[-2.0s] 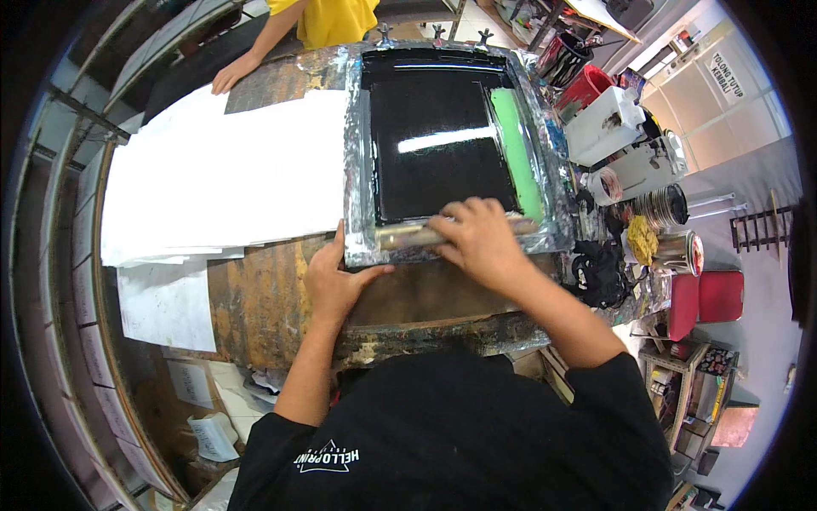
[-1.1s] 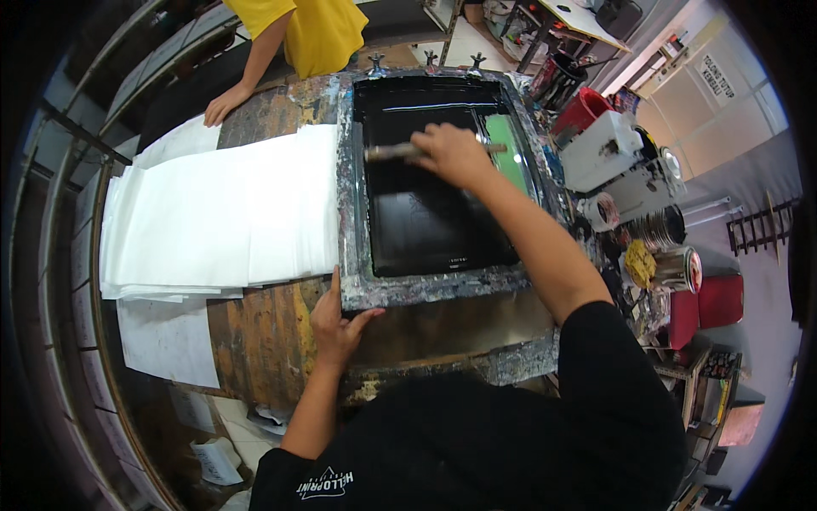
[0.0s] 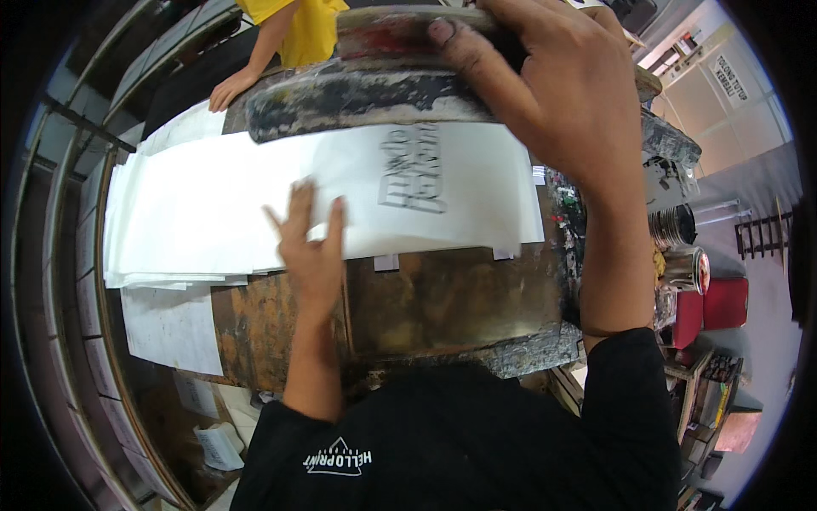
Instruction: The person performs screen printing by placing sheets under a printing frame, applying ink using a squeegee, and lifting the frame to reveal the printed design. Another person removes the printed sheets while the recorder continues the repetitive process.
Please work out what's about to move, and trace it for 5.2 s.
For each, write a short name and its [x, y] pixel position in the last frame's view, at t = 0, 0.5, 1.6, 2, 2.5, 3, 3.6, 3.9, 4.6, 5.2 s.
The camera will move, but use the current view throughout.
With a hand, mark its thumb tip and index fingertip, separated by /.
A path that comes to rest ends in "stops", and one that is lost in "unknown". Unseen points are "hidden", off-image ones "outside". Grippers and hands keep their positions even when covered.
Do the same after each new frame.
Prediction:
wooden squeegee: [504, 45] [508, 53] hidden hidden hidden hidden [463, 263] [444, 146] [463, 213] [508, 77]
ink-stained screen printing frame: [460, 92] [484, 93] [493, 90] [472, 77] [452, 72] [444, 68] [455, 175] [451, 174] [451, 174] [470, 113]
white sheet: [402, 185] [250, 236] [250, 236] hidden hidden hidden hidden hidden hidden hidden
white sheet: hidden [442, 195] [448, 189] [440, 178] [425, 190] [416, 200] hidden hidden hidden [428, 202]
left hand: [341, 208]/[311, 187] [479, 233]/[474, 201] [497, 234]/[481, 196] [513, 264]/[485, 199] [515, 264]/[489, 206] [515, 262]/[490, 205] [400, 301]/[346, 249] [399, 308]/[344, 256] [390, 292]/[344, 249] [422, 272]/[365, 223]
right hand: [432, 28]/[503, 52] [428, 31]/[501, 48] [399, 22]/[495, 53] outside/[499, 50] [421, 24]/[489, 45] [417, 18]/[499, 49] [447, 286]/[442, 259] [422, 158]/[425, 140] [437, 227]/[446, 204] [454, 73]/[491, 47]

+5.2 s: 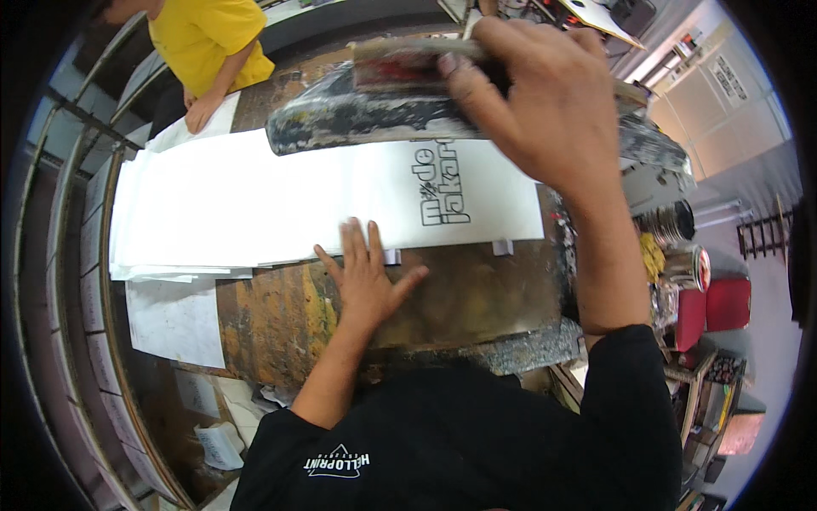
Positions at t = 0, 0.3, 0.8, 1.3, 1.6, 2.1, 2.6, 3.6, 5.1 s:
wooden squeegee: [498, 72] [491, 19] [485, 47] [484, 137] [482, 176] [478, 222] [444, 133] [501, 141] [491, 50]
ink-stained screen printing frame: [466, 109] [441, 66] [466, 82] [449, 74] [456, 77] [463, 159] [451, 178] [475, 136] [486, 83]
white sheet: [428, 192] [408, 163] [250, 203] [250, 203] [250, 203] [250, 203] hidden hidden hidden
white sheet: hidden hidden [441, 176] [433, 173] [434, 175] hidden hidden [437, 238] [437, 238]
left hand: [423, 267]/[368, 219] [402, 205]/[362, 177] [435, 235]/[439, 203] [486, 233]/[481, 201] [487, 235]/[481, 203] [392, 269]/[342, 215] [399, 303]/[346, 244] [361, 214]/[297, 170] [488, 206]/[484, 185]
right hand: [448, 69]/[482, 45] [441, 7]/[491, 37] [429, 21]/[496, 44] [422, 8]/[498, 46] [429, 29]/[504, 64] [455, 240]/[455, 215] [421, 146]/[426, 129] [450, 145]/[482, 122] [427, 17]/[488, 45]

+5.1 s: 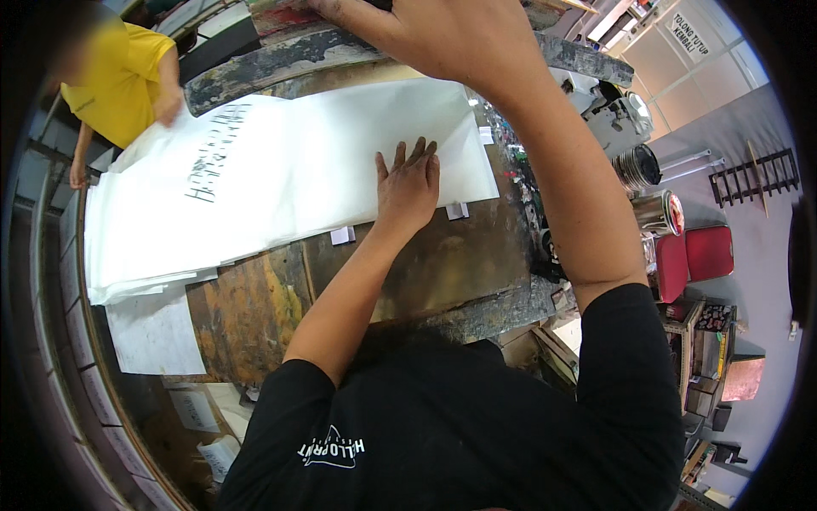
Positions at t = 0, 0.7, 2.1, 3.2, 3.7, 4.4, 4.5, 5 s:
wooden squeegee: [396, 10] hidden [383, 85] [395, 1] [385, 18] [409, 99] [412, 109] [424, 153]
ink-stained screen printing frame: [402, 45] [364, 44] [399, 153] [382, 48] [394, 49] [367, 49] [371, 44] [405, 117]
white sheet: [389, 151] [369, 151] hidden [355, 127] [200, 187] stops
white sheet: hidden hidden hidden hidden [390, 155] [385, 152] [383, 151] [386, 216]
left hand: [439, 173]/[433, 154] [461, 191]/[447, 159] [352, 280]/[299, 237] [378, 211]/[317, 175] [335, 197]/[329, 170] [440, 202]/[431, 172] [441, 202]/[431, 171] [330, 222]/[291, 186]
right hand: outside/[395, 8] outside/[391, 1] [357, 98]/[366, 84] outside/[408, 5] outside/[406, 13] outside/[393, 0] outside [386, 172]/[392, 142]

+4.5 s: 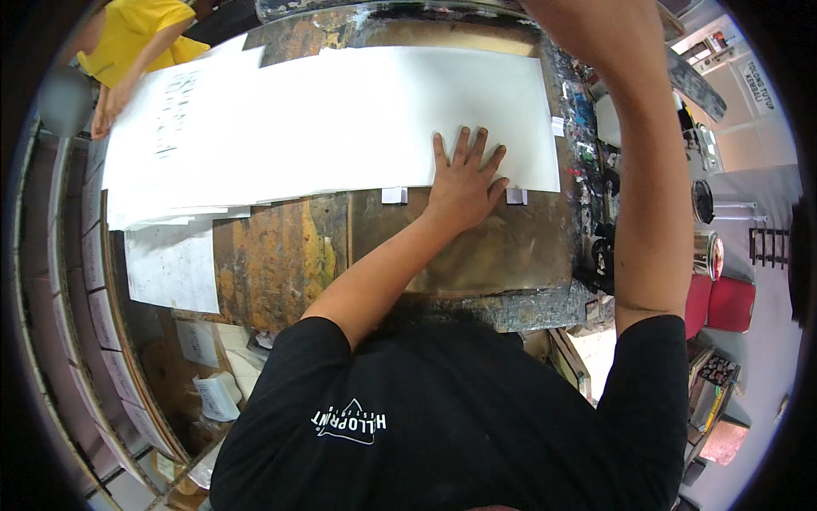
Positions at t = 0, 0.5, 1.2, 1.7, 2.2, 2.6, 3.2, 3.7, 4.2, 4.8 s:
wooden squeegee: [510, 82] [506, 130] [459, 38] [481, 166] [532, 7] outside outside outside outside [505, 93]
ink-stained screen printing frame: [472, 4] [486, 88] [466, 103] [466, 103] [493, 29] outside [509, 1] outside outside [478, 80]
white sheet: [451, 118] [453, 187] hidden hidden [439, 130] [430, 82] [252, 101] stops
white sheet: hidden hidden hidden hidden hidden hidden [459, 120] [455, 115] [454, 116] [447, 171]
left hand: [500, 183]/[495, 149] [389, 181]/[351, 134] [402, 247]/[347, 185] [405, 230]/[354, 176] [425, 204]/[371, 146] [402, 137]/[353, 105] [493, 170]/[485, 135] [500, 169]/[494, 139] [508, 178]/[503, 145] [397, 162]/[335, 110]
right hand: outside [463, 141]/[475, 110] [430, 43]/[441, 35] [457, 175]/[466, 150] [475, 8]/outside outside outside outside outside [455, 106]/[484, 67]

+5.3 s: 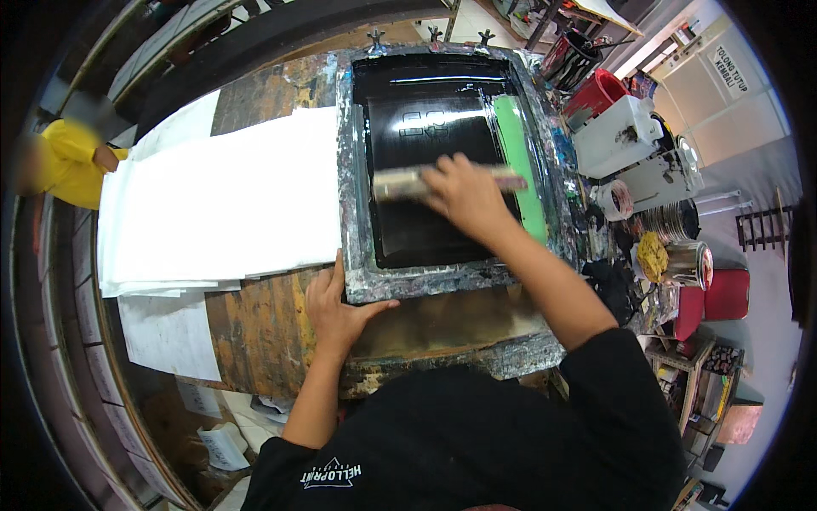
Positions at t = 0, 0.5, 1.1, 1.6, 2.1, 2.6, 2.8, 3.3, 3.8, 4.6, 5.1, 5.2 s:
wooden squeegee: [449, 183] [438, 98] [505, 152] [504, 21] [497, 42] [487, 22] outside [359, 3] [359, 14] [475, 226] [438, 127] [433, 89]
ink-stained screen printing frame: [447, 172] [447, 172] [463, 135] [477, 65] [480, 87] [492, 76] [498, 53] [486, 56] [478, 63] [461, 156] [445, 173] [445, 173]
white sheet: [430, 257] [430, 257] [430, 257] [413, 177] [224, 245] [206, 239] [206, 239] [206, 239] [206, 239] hidden hidden hidden
white sheet: hidden hidden hidden hidden [443, 218] [440, 188] [442, 178] [437, 180] [441, 177] hidden hidden hidden
left hand: [394, 305]/[339, 250] [395, 306]/[337, 251] [388, 232]/[312, 184] [418, 220]/[363, 182] [293, 220]/[275, 193] [469, 210]/[462, 184] [478, 217]/[471, 187] [467, 198]/[461, 184] [497, 230]/[494, 199] [379, 278]/[334, 227] [391, 309]/[337, 255] [393, 310]/[336, 254]
right hand: [427, 199]/[427, 175] [410, 110]/[421, 95] [455, 177]/[480, 144] [450, 22]/[495, 6] [410, 28]/[489, 37] outside/[489, 27] outside/[494, 22] outside/[490, 18] outside/[485, 20] [442, 237]/[450, 204] [415, 141]/[419, 123] [407, 99]/[417, 86]

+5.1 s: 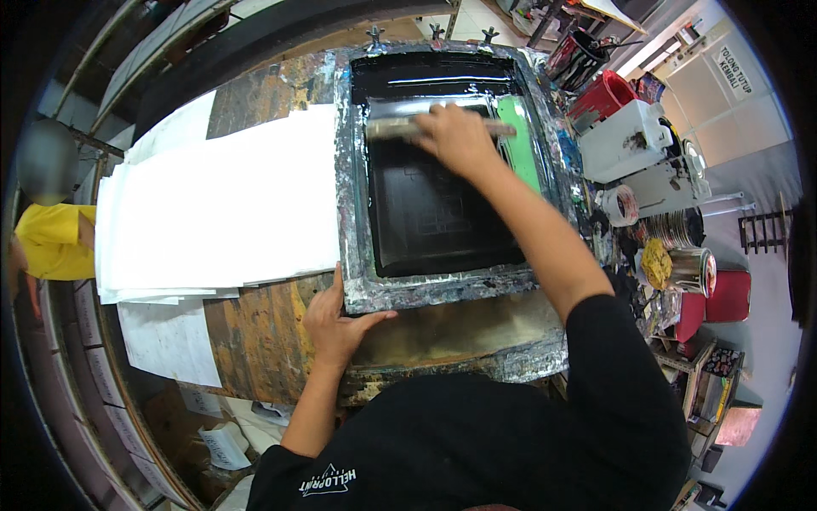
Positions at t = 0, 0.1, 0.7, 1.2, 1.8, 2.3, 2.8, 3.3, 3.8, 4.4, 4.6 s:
wooden squeegee: [440, 129] [435, 89] [472, 253] [524, 89] [527, 67] [519, 70] [512, 75] [511, 80] [516, 77] [516, 85] [516, 86]
ink-stained screen printing frame: [447, 176] [447, 176] [452, 162] [490, 103] [497, 96] [498, 93] [501, 102] stops
white sheet: hidden hidden hidden [432, 216] [373, 192] [192, 232] stops
white sheet: hidden hidden hidden hidden [545, 268] [433, 214] [417, 205] [417, 201] [428, 186] stops
left hand: [392, 316]/[336, 262] [394, 318]/[335, 261] [389, 299]/[334, 249] [408, 270]/[344, 225] [291, 236]/[256, 217] [466, 236]/[457, 197] [461, 212]/[455, 190] [469, 221]/[458, 188] stops
right hand: [416, 143]/[421, 125] [407, 99]/[418, 86] [443, 262]/[462, 236] [444, 112]/[493, 77] [428, 75]/[490, 46] [419, 77]/[483, 35] [399, 88]/[466, 43] [400, 97]/[465, 50] [415, 86]/[479, 43] [411, 94]/[479, 53] [409, 95]/[478, 48]

